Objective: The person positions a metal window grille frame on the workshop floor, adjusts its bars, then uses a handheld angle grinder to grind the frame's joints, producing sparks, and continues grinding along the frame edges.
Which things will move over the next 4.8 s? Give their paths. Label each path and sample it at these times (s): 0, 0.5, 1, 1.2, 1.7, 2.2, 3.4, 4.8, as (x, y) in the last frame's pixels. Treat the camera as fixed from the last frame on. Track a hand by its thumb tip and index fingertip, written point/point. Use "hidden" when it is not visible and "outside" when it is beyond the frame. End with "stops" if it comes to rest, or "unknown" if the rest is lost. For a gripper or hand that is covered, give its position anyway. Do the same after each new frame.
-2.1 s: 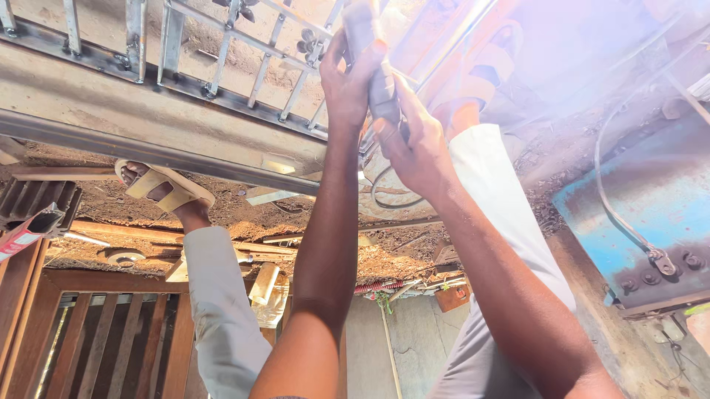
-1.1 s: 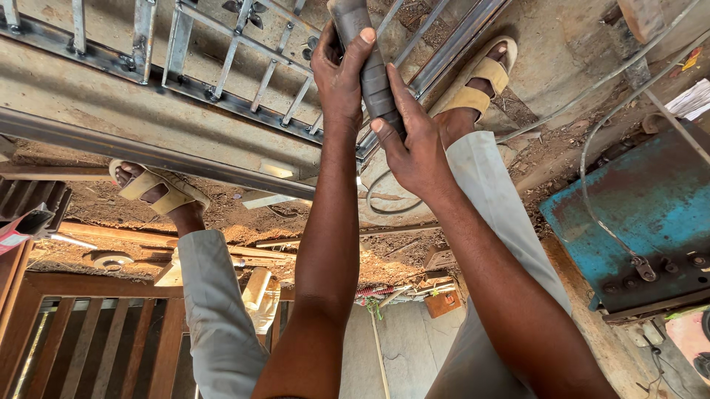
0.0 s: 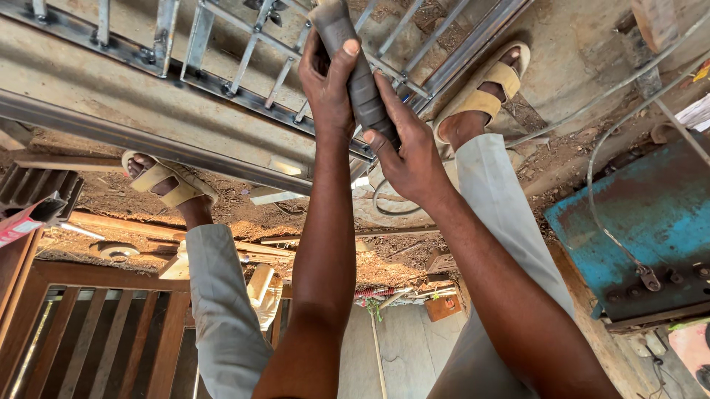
black-handled welding electrode holder: (355, 64) (344, 68) (336, 57) (333, 50) (329, 43) (331, 30) (334, 19) (321, 28)
left hand: (350, 49)/(334, 19) (339, 53)/(329, 26) (328, 39)/(310, 9) (325, 30)/(313, 4) (320, 20)/(315, 1) outside outside outside
right hand: (363, 134)/(382, 73) (357, 134)/(372, 77) (354, 124)/(364, 67) (348, 117)/(362, 58) (340, 115)/(357, 53) (339, 108)/(358, 40) (345, 96)/(363, 33) (337, 101)/(362, 29)

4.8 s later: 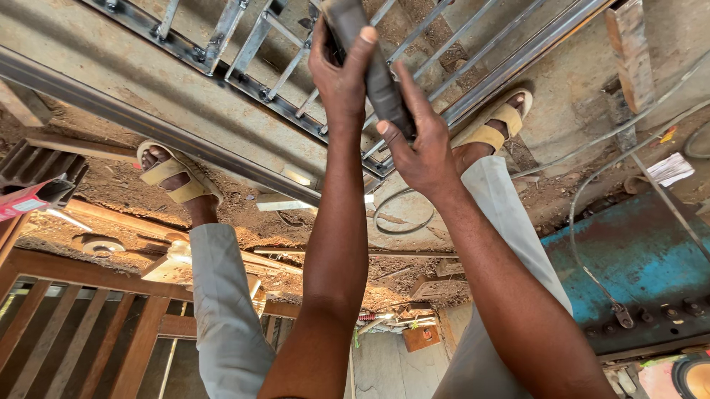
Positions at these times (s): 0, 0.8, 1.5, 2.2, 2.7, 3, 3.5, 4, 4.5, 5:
black-handled welding electrode holder: (368, 58) (450, 87) (428, 60) (434, 55) (422, 84) (417, 87) (411, 63) (409, 52) stops
left hand: (369, 33)/(341, 3) (428, 106)/(459, 65) (407, 79)/(422, 48) (412, 72)/(422, 39) (400, 110)/(406, 73) (383, 125)/(385, 88) (390, 83)/(401, 53) (386, 71)/(395, 41) (383, 69)/(395, 39) (376, 66)/(384, 34)
right hand: (376, 121)/(404, 64) (435, 87)/(444, 65) (420, 50)/(416, 46) (437, 43)/(415, 53) (394, 82)/(425, 54) (409, 100)/(412, 62) (398, 51)/(407, 48) (399, 44)/(400, 37) (400, 42)/(402, 38) (409, 41)/(402, 35)

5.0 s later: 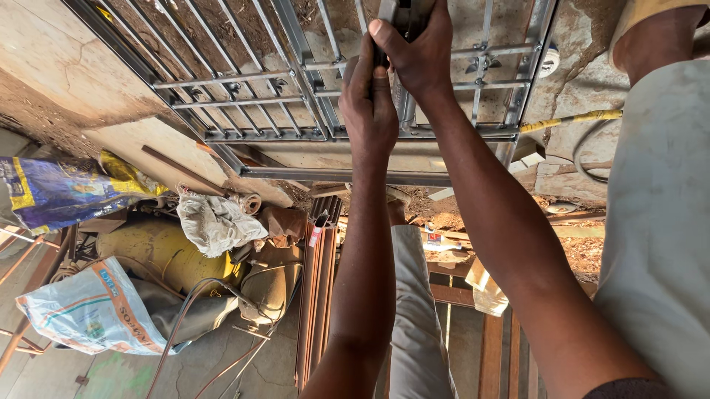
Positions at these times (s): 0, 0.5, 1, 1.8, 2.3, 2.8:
black-handled welding electrode holder: (401, 20) (402, 24) (596, 15) (599, 14) (660, 28) (616, 31)
left hand: (378, 67)/(367, 36) (376, 76)/(366, 46) (587, 39)/outside (586, 50)/outside (661, 59)/(682, 4) (575, 79)/(561, 19)
right hand: (378, 29)/(402, 4) (379, 38)/(407, 2) outside/(574, 7) (592, 10)/outside outside (627, 17)/(621, 0)

